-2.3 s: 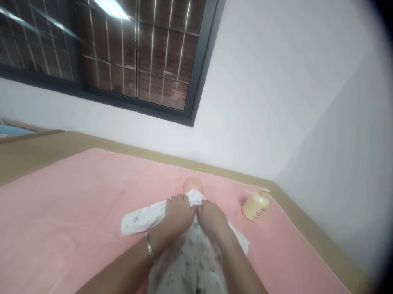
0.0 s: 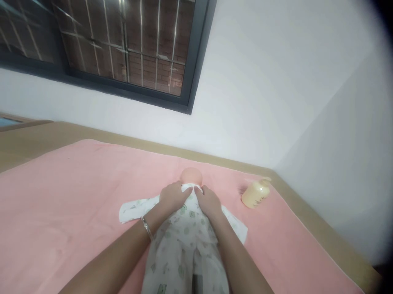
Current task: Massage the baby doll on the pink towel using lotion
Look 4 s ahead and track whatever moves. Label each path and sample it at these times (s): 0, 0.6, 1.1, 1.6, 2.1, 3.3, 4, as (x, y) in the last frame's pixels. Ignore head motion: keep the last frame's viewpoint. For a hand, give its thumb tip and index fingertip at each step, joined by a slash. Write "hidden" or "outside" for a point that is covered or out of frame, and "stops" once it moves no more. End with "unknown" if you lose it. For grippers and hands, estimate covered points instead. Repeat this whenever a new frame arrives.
left hand: (191, 187)/(184, 190) (192, 185)/(186, 184) (191, 186)/(183, 192) (191, 194)/(186, 195) stops
right hand: (197, 186)/(199, 194) (197, 185)/(199, 192) (194, 195)/(197, 194) (198, 189)/(198, 195) (200, 196)/(198, 200) (198, 198)/(201, 189) (197, 194)/(198, 197)

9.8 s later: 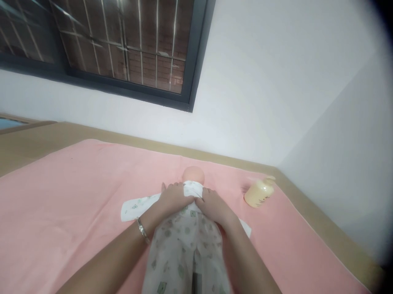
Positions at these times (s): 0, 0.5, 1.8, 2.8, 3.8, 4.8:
baby doll in white patterned onesie: (190, 224) (190, 224) (190, 225) (189, 219) (190, 210) (189, 214)
right hand: (199, 197)/(200, 196) (197, 194)/(201, 194) (197, 189)/(201, 192) stops

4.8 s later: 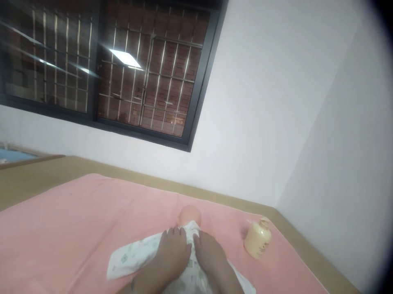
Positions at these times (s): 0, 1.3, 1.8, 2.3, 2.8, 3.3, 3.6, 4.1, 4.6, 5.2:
baby doll in white patterned onesie: (187, 265) (188, 269) (189, 270) (189, 272) (187, 273) (187, 276) stops
left hand: (187, 241)/(184, 239) (188, 240)/(184, 234) (189, 241)/(184, 237) (188, 234)/(183, 237) (191, 231)/(184, 237) stops

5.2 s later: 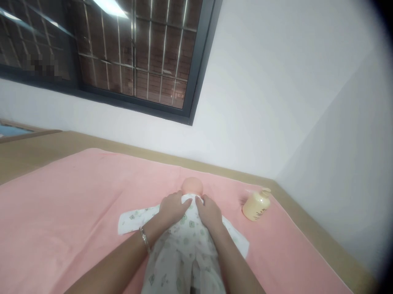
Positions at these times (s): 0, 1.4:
right hand: (198, 196)/(199, 202) (182, 214)/(174, 209)

